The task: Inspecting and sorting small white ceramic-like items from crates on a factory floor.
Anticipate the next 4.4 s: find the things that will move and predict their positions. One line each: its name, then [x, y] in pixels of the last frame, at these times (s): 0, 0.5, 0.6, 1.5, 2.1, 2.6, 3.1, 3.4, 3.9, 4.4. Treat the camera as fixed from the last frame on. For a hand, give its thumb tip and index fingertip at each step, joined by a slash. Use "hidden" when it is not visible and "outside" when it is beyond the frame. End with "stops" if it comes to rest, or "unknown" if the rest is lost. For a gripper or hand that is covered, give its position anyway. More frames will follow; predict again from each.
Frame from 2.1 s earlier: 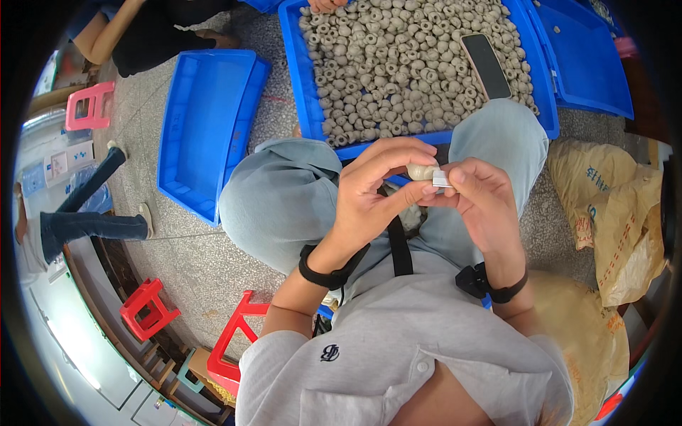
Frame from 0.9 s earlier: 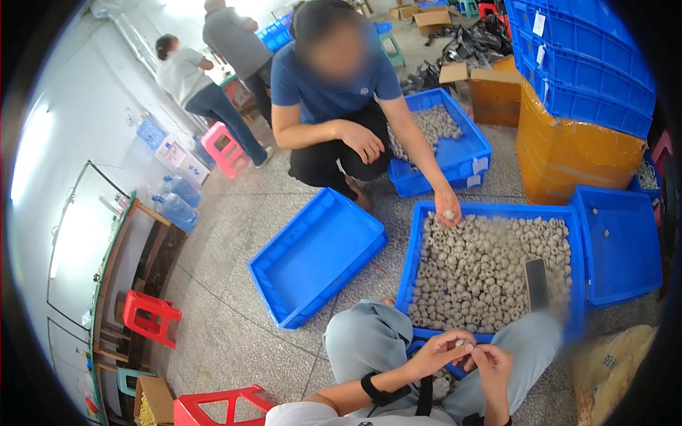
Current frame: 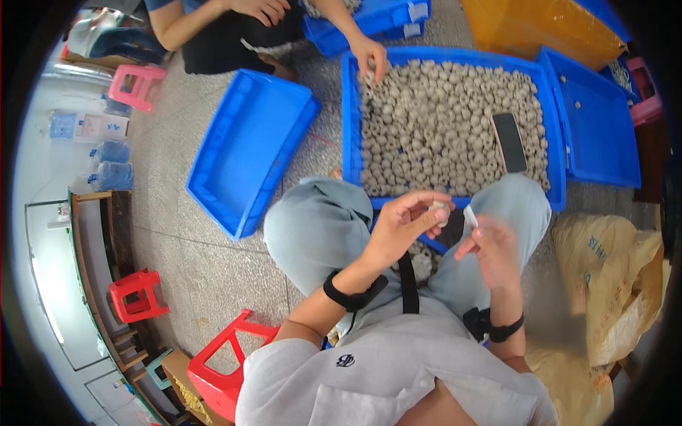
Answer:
small metal blade: [470, 217] [464, 225] [462, 226] [457, 224] [455, 222] [464, 223] stops
small off-white ceramic piece: [439, 213] [448, 225] [447, 225] [444, 222] [442, 220] [449, 222] stops
left hand: [443, 211]/[447, 201] [449, 236]/[458, 215] [449, 236]/[458, 215] [449, 233]/[454, 212] stops

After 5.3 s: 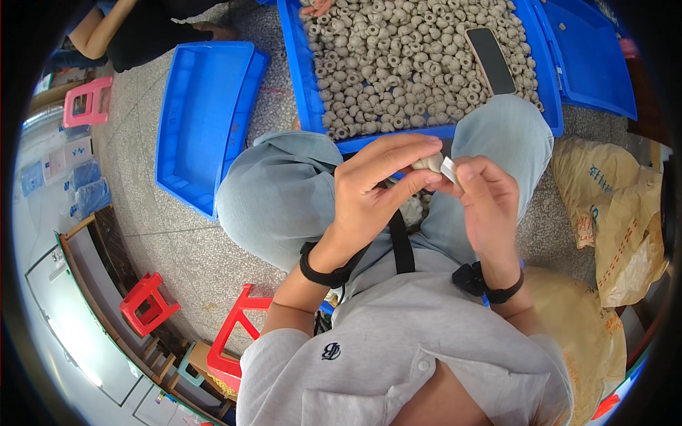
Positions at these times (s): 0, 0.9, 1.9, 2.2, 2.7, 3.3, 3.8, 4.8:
small metal blade: [449, 168] [445, 166] [489, 148] [491, 144] [522, 135] [523, 151] [507, 140] [500, 136]
small off-white ceramic piece: [428, 162] [427, 164] [430, 166] [428, 167] [413, 141] hidden hidden hidden
left hand: [432, 176]/[434, 144] [434, 177]/[436, 145] [430, 178]/[431, 163] [427, 170]/[429, 156] [404, 122]/[414, 128] [374, 35]/[355, 19] [392, 111]/[394, 90] [396, 92]/[388, 90]
right hand: [461, 172]/[447, 178] [459, 174]/[454, 170] [503, 152]/[489, 160] [505, 149]/[491, 158] [532, 142]/[523, 149] [536, 153]/[526, 158] [516, 144]/[510, 150] [509, 139]/[505, 147]

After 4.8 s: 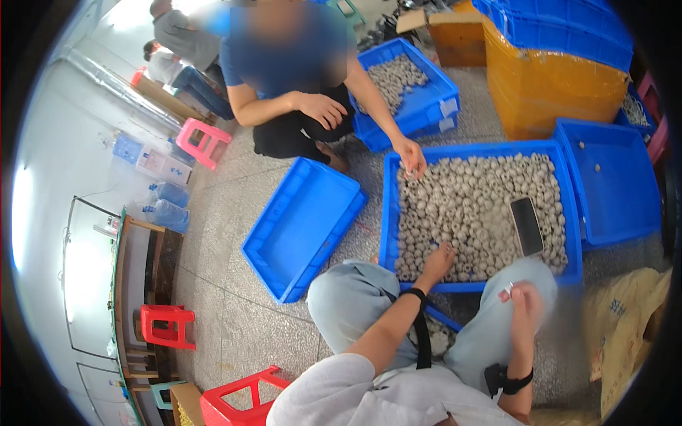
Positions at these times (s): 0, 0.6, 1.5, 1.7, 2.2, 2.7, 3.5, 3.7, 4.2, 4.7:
small metal blade: [508, 288] [508, 289] [504, 285] [514, 283] [517, 289] [510, 287] [515, 289] [510, 293] [499, 301] [501, 290]
small off-white ceramic piece: hidden hidden hidden [483, 246] [501, 285] [495, 283] [499, 286] [497, 291] [486, 303] [467, 276]
left hand: [453, 252]/[448, 249] [453, 250]/[449, 250] [457, 228]/[462, 229] [477, 237]/[489, 234] [498, 286]/[505, 271] [494, 284]/[503, 271] [496, 291]/[506, 276] [495, 298]/[505, 283] [483, 311]/[494, 295] [465, 274]/[471, 266]
right hand: [514, 289]/[512, 296] [514, 291]/[510, 296] [513, 289]/[508, 295] [522, 285]/[513, 294] [524, 294]/[515, 301] [519, 292]/[508, 298] [527, 294]/[516, 296] [558, 301]/[543, 303] [511, 303]/[499, 310] [504, 296]/[494, 308]

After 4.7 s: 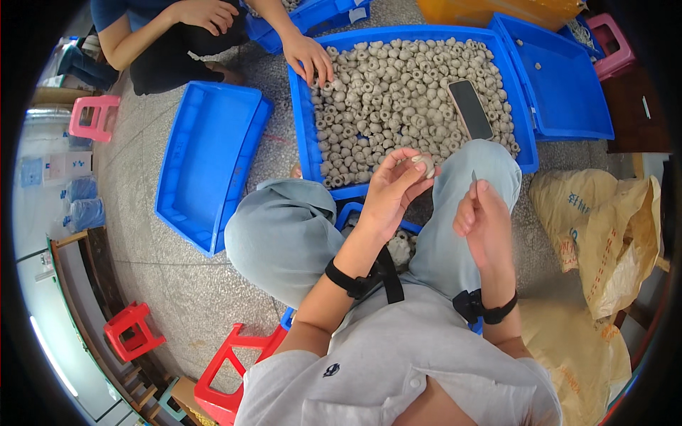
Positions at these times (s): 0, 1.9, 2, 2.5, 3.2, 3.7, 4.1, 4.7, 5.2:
small metal blade: [474, 179] hidden hidden [437, 184] [468, 181] [461, 193] stops
small off-white ceramic piece: [423, 166] [427, 163] [430, 162] [427, 170] [444, 186] [447, 195] stops
left hand: [422, 164]/[424, 153] [427, 170]/[426, 151] [427, 169]/[427, 150] [429, 174]/[432, 157] [449, 193]/[453, 176] [450, 207]/[457, 182] [451, 208]/[458, 182] [446, 203]/[455, 182] [442, 200]/[451, 179]
right hand: [479, 186]/[470, 202] [506, 167]/[495, 155] [505, 172]/[495, 160] [460, 197]/[446, 181] [483, 186]/[472, 191] [473, 199]/[465, 207] [472, 200]/[464, 208] [466, 201]/[461, 204] [463, 200]/[460, 201]

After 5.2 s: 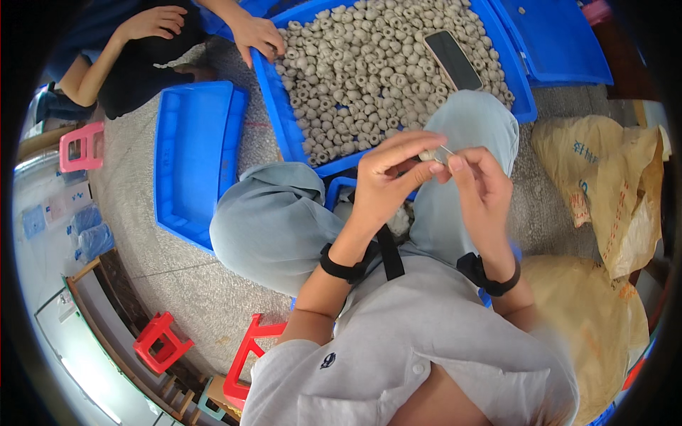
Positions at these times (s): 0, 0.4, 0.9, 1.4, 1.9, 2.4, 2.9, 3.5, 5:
small metal blade: [443, 154] [449, 152] [445, 154] [442, 155] [448, 159] [446, 159] [446, 155] [441, 154] [472, 139]
left hand: [429, 165]/[437, 141] [438, 169]/[442, 141] [437, 167]/[440, 139] [433, 167]/[438, 139] [437, 172]/[439, 139] [434, 171]/[437, 141] [437, 168]/[437, 137] [433, 164]/[433, 138] [361, 127]/[348, 107]
right hand: [452, 163]/[449, 164] [462, 161]/[453, 166] [455, 164]/[451, 165] [453, 164]/[447, 166] [462, 162]/[451, 166] [460, 163]/[449, 167] [459, 163]/[449, 163] [454, 160]/[444, 162] [481, 145]/[476, 150]

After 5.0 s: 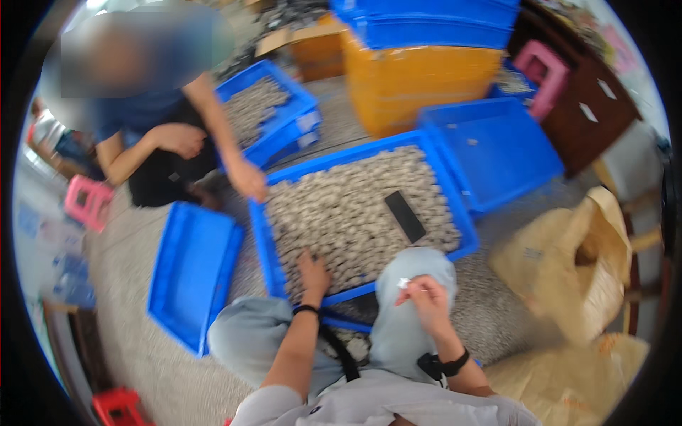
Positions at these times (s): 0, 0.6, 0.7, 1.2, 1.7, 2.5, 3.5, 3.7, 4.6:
small metal blade: [403, 283] [390, 276] [389, 276] [389, 275] [387, 275] [388, 275] hidden hidden hidden
left hand: [331, 273]/[321, 256] [327, 272]/[323, 262] [325, 271]/[322, 262] [327, 258]/[325, 255] [326, 258]/[324, 253] [329, 261]/[324, 258] [332, 262]/[331, 257] [335, 264]/[334, 259] [328, 206]/[323, 195]
right hand: [410, 287]/[407, 291] [398, 280]/[394, 285] [397, 279]/[393, 284] [398, 279]/[394, 283] [395, 280]/[391, 283] [395, 280]/[391, 283] [403, 280]/[400, 287] [407, 278]/[406, 285] [424, 246]/[419, 246]

